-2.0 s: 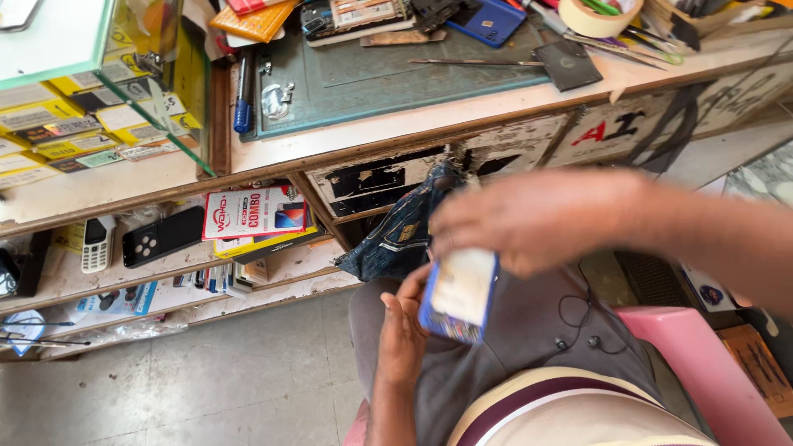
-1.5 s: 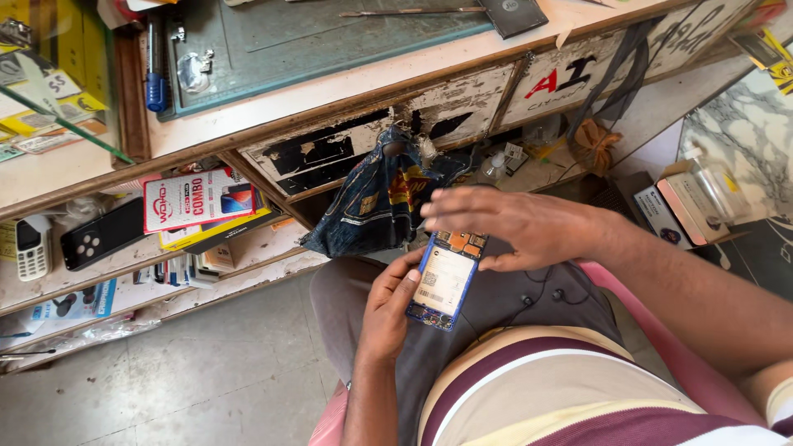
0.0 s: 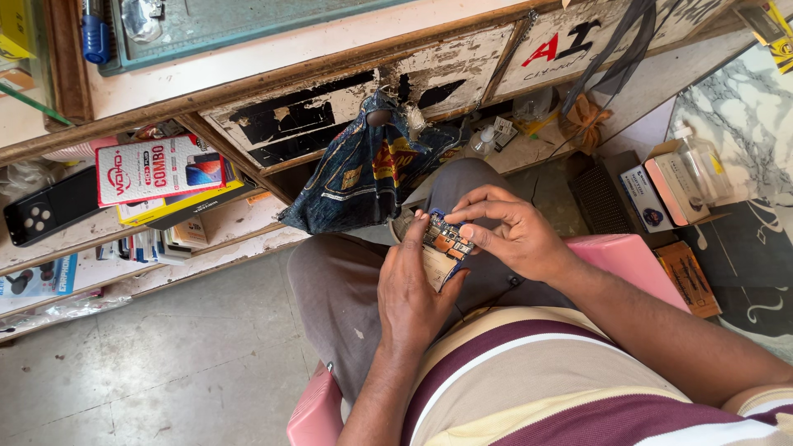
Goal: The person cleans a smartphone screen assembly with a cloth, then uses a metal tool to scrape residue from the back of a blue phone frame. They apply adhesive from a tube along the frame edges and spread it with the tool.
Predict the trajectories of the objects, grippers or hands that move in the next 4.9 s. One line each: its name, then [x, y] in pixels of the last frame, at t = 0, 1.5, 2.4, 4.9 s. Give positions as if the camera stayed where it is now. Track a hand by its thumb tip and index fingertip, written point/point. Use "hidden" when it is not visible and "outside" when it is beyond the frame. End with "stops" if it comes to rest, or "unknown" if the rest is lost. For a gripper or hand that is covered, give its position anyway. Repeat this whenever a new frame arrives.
blue phone frame: [441, 251] [441, 251] [440, 250] [419, 239]
left hand: [465, 276]/[422, 215] [465, 275]/[422, 239] [462, 273]/[419, 234] [433, 264]/[395, 216]
right hand: [465, 235]/[450, 221] [474, 266]/[471, 252] [479, 257]/[472, 245] unknown

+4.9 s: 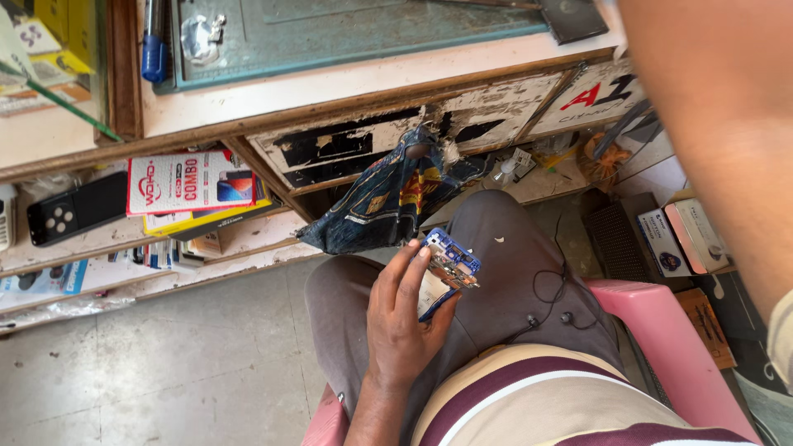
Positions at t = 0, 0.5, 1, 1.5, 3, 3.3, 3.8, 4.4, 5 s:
blue phone frame: [444, 273] [433, 273] [441, 274] [437, 274] [436, 298] [451, 303] [430, 293] [420, 296] [427, 301]
white and red adhesive tube: hidden hidden [664, 39] [605, 208] [499, 248] [511, 246] [551, 150] outside [342, 15]
thin metal scraping tool: [496, 4] [496, 4] [496, 4] [496, 4] [496, 4] [496, 4] [496, 4] [496, 4] [445, 9]
left hand: [454, 297]/[423, 249] [452, 295]/[406, 240] [455, 295]/[412, 238] [448, 295]/[427, 240] [407, 285]/[445, 259] [426, 286]/[464, 267] [399, 279]/[434, 250] [384, 277]/[421, 246] [393, 278]/[431, 244]

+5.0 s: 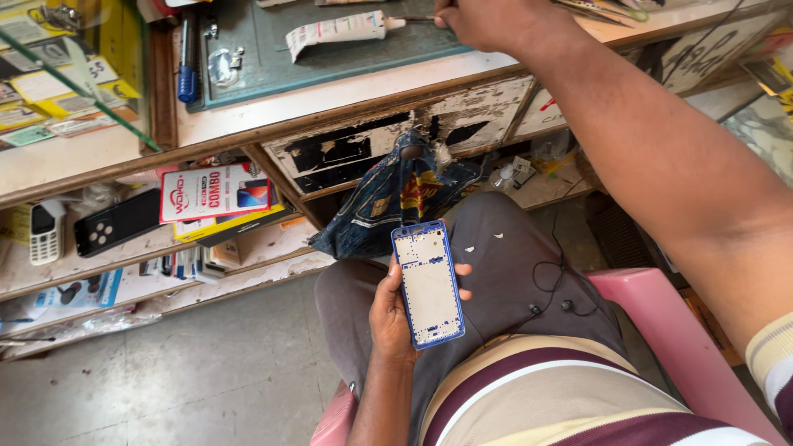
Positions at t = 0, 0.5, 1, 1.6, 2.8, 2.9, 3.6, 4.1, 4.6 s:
blue phone frame: [428, 284] [437, 288] [455, 299] [471, 307] [472, 297] stops
thin metal scraping tool: [429, 19] [510, 130] [551, 239] [572, 255] [555, 277] [554, 277] [553, 271] [568, 269] [556, 272]
left hand: [395, 262]/[430, 232] [403, 265]/[422, 220] [416, 270]/[443, 232] [441, 266]/[476, 248] [460, 259]/[495, 258] [460, 259]/[494, 258] [460, 257]/[494, 258] [459, 254]/[493, 251] [460, 256]/[495, 257]
right hand: [439, 14]/[443, 13] [542, 69]/[533, 84] [503, 248]/[507, 241] [520, 262]/[522, 255] [512, 270]/[518, 266] [511, 269]/[517, 265] [512, 269]/[518, 263] [522, 267]/[530, 262] [513, 267]/[524, 263]

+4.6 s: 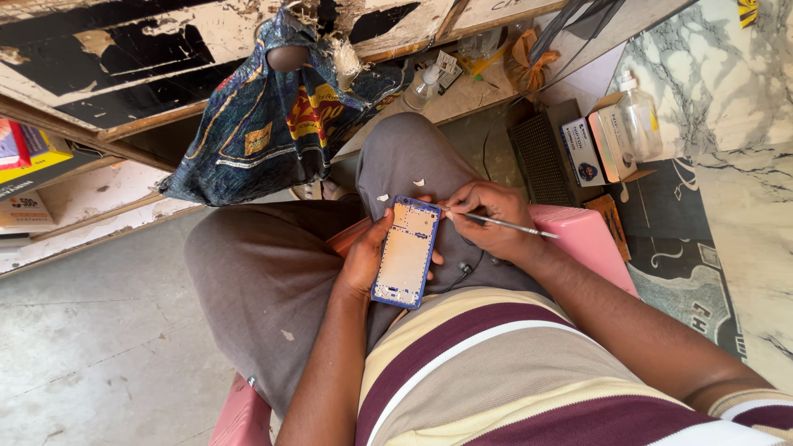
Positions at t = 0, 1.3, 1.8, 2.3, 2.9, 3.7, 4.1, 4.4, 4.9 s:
blue phone frame: [405, 253] [401, 248] [376, 277] [367, 302] [373, 304] [376, 308] [380, 314] stops
thin metal scraping tool: [501, 223] [510, 141] [473, 221] [441, 284] [434, 292] [445, 267] [463, 255] [470, 244] [464, 247]
left hand: [389, 207]/[431, 203] [374, 209]/[412, 189] [316, 256]/[348, 207] [288, 297]/[329, 228] [299, 296]/[340, 234] [292, 288]/[353, 230] [295, 285]/[369, 233] [304, 281]/[379, 235] [306, 281]/[378, 236]
right hand: [451, 216]/[464, 211] [505, 170]/[508, 125] [448, 208]/[430, 192] [379, 274]/[369, 259] [372, 279]/[365, 263] [384, 268]/[376, 259] [403, 261]/[401, 255] [411, 256]/[413, 254] [405, 257]/[408, 254]

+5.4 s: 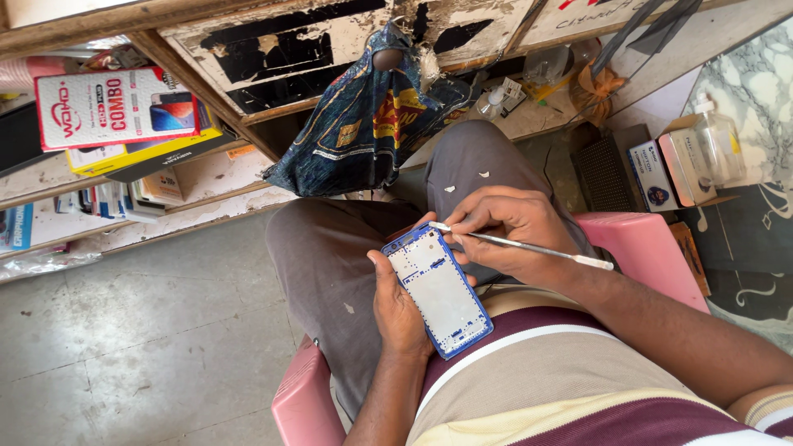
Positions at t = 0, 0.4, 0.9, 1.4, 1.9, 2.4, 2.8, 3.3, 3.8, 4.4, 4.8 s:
blue phone frame: [437, 291] [438, 292] [438, 292] [439, 294] [439, 293] [436, 289] [436, 288] [424, 287] [508, 362] [442, 300] [441, 296]
thin metal scraping tool: [520, 245] [522, 239] [522, 249] [516, 250] [515, 258] [515, 261] [491, 270] [521, 258] [588, 214] [561, 243] [528, 267]
left hand: [366, 254]/[431, 218] [365, 256]/[432, 218] [368, 255]/[433, 218] [369, 258]/[430, 220] [370, 262]/[427, 223] [367, 260]/[422, 218] [366, 261]/[420, 220] [354, 260]/[408, 212] [414, 352]/[536, 276] [367, 254]/[433, 211] [368, 259]/[423, 213]
right hand: [462, 242]/[459, 233] [464, 238]/[456, 228] [457, 241]/[460, 229] [452, 243]/[454, 233] [450, 242]/[455, 232] [448, 246]/[450, 235] [431, 262]/[432, 251] [460, 225]/[469, 215] [525, 188]/[527, 176] [498, 230]/[491, 216] [462, 253]/[461, 238]

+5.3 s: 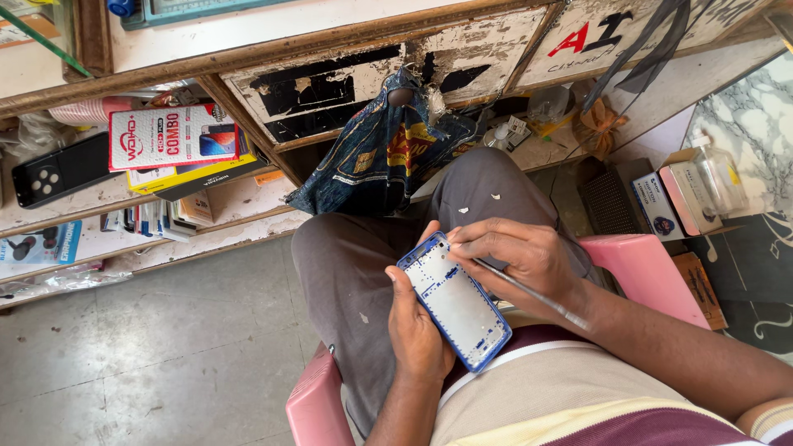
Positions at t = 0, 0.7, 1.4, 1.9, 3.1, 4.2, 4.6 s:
thin metal scraping tool: [518, 285] [517, 262] [503, 290] [503, 301] [514, 335] [517, 350] [526, 348]
left hand: [385, 269]/[431, 227] [388, 264]/[426, 220] [400, 259]/[440, 229] [399, 258]/[444, 227] [411, 258]/[457, 233] stops
right hand: [460, 264]/[459, 252] [469, 262]/[456, 250] [450, 304]/[445, 290] [449, 313]/[445, 300] [464, 354]/[460, 343] [463, 363]/[463, 351] [470, 378]/[467, 372]

